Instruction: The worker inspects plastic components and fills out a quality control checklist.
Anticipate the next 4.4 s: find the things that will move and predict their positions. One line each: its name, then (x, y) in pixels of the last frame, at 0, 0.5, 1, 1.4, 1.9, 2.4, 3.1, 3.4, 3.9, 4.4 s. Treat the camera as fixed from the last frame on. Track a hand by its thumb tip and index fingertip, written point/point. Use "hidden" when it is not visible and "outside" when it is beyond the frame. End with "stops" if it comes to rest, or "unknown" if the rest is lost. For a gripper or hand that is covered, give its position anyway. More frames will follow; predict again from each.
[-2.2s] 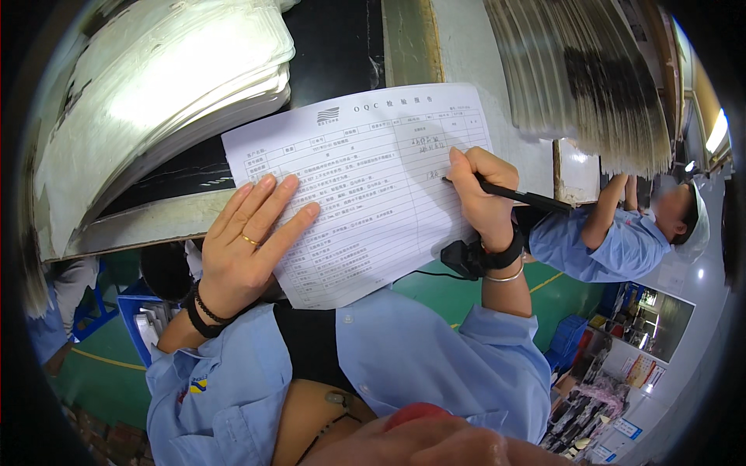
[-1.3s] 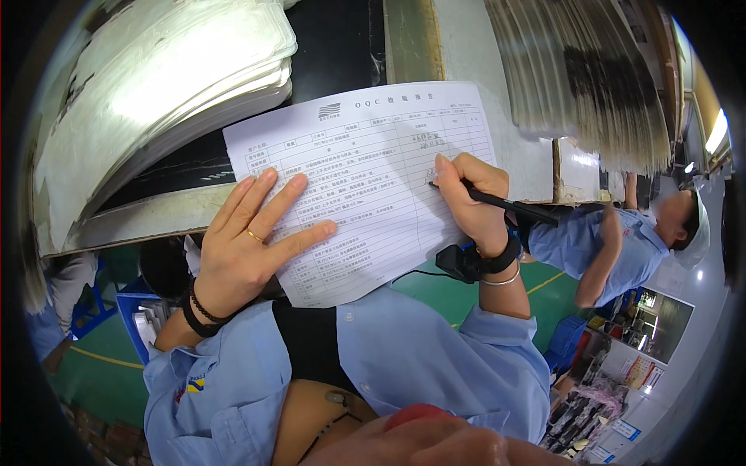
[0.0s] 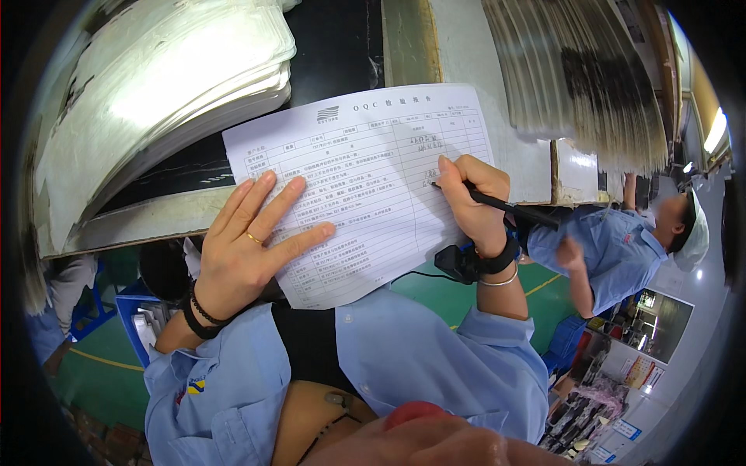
black pen: (498, 204) (496, 204) (506, 190) (513, 179) (509, 176) (501, 178) (504, 178) stops

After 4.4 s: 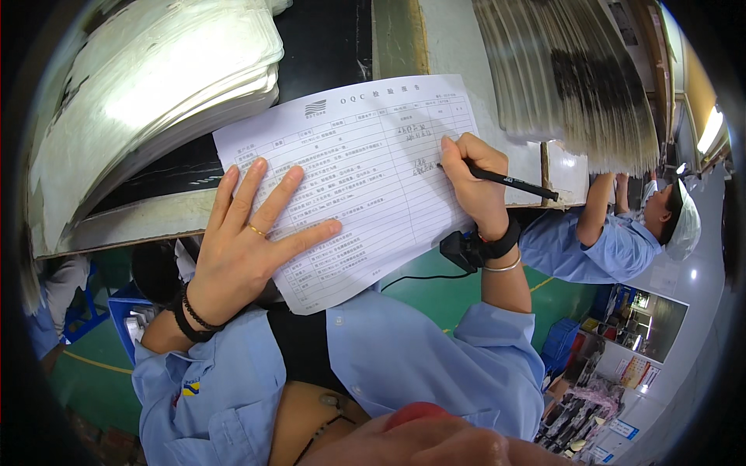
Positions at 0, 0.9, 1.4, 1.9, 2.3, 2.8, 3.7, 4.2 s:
black pen: (499, 178) (490, 192) (492, 191) (492, 192) (491, 190) (492, 189) (500, 193) (495, 195)
right hand: (442, 145)/(459, 166) (425, 165)/(442, 181) (429, 162)/(445, 180) (429, 162)/(445, 180) (429, 160)/(447, 178) (429, 158)/(448, 177) (436, 164)/(453, 183) (430, 165)/(449, 184)

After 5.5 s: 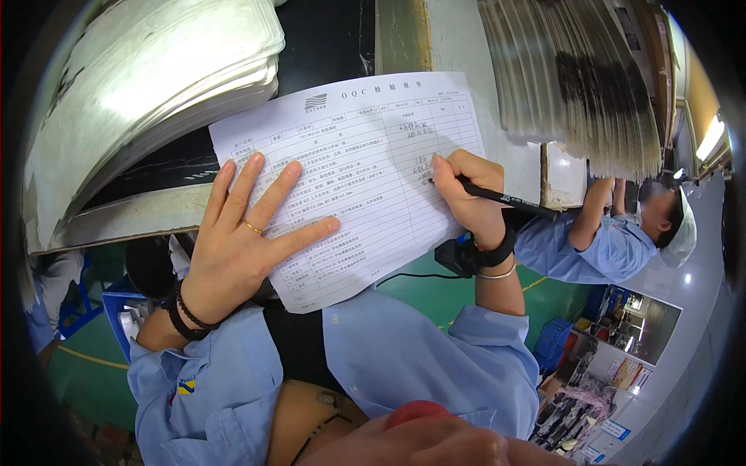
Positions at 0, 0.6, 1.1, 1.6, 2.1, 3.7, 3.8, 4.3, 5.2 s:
black pen: (495, 197) (505, 178) (502, 213) (498, 216) (499, 217) (504, 215) (502, 216) (505, 215) (502, 225)
right hand: (432, 163)/(453, 183) (450, 146)/(458, 161) (445, 185)/(453, 203) (436, 186)/(453, 203) (437, 183)/(457, 204) (450, 178)/(466, 199) (447, 177)/(463, 199) (447, 181)/(468, 203) unknown

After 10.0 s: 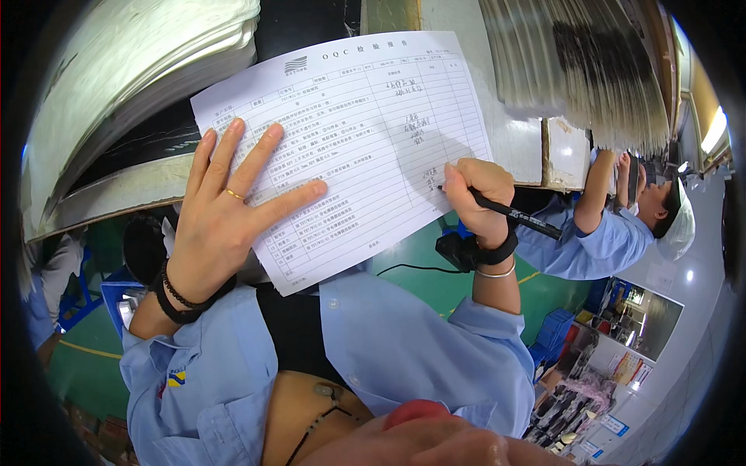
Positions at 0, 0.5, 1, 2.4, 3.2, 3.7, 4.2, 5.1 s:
black pen: (501, 209) (538, 125) (498, 84) (498, 84) (524, 190) stops
right hand: (440, 171)/(465, 193) (490, 77)/(489, 79) (436, 57)/(447, 82) (439, 60)/(457, 81) (471, 153)/(477, 178) (465, 153)/(478, 174) (467, 153)/(482, 175) (469, 156)/(485, 176)

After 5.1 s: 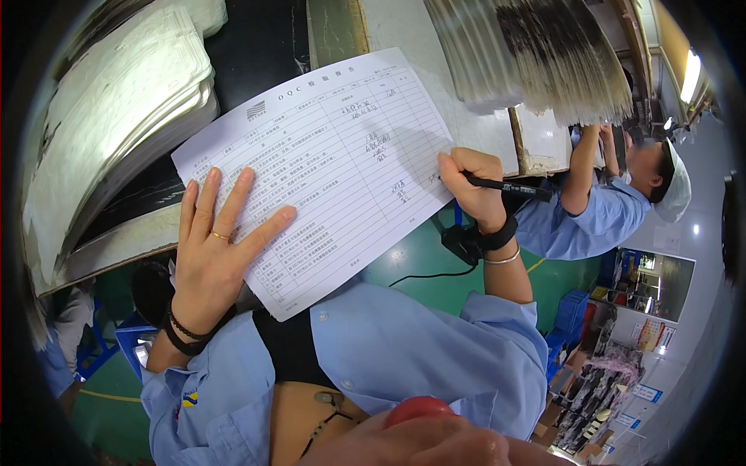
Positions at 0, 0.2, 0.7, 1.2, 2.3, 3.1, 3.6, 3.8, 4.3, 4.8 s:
white quality control checklist: (314, 174) (314, 173) (314, 176) (313, 179) (303, 187) stops
black pen: (497, 185) (506, 171) (470, 126) (451, 130) (378, 285) stops
left hand: (254, 241)/(281, 214) (254, 242)/(280, 215) (258, 241)/(285, 214) (256, 239)/(286, 214) (289, 261)/(319, 247) stops
right hand: (439, 162)/(458, 177) (443, 156)/(455, 171) (416, 109)/(418, 125) (386, 120)/(394, 130) (305, 270)/(328, 279) (308, 262)/(329, 272) (311, 260)/(334, 273) (309, 261)/(335, 274) stops

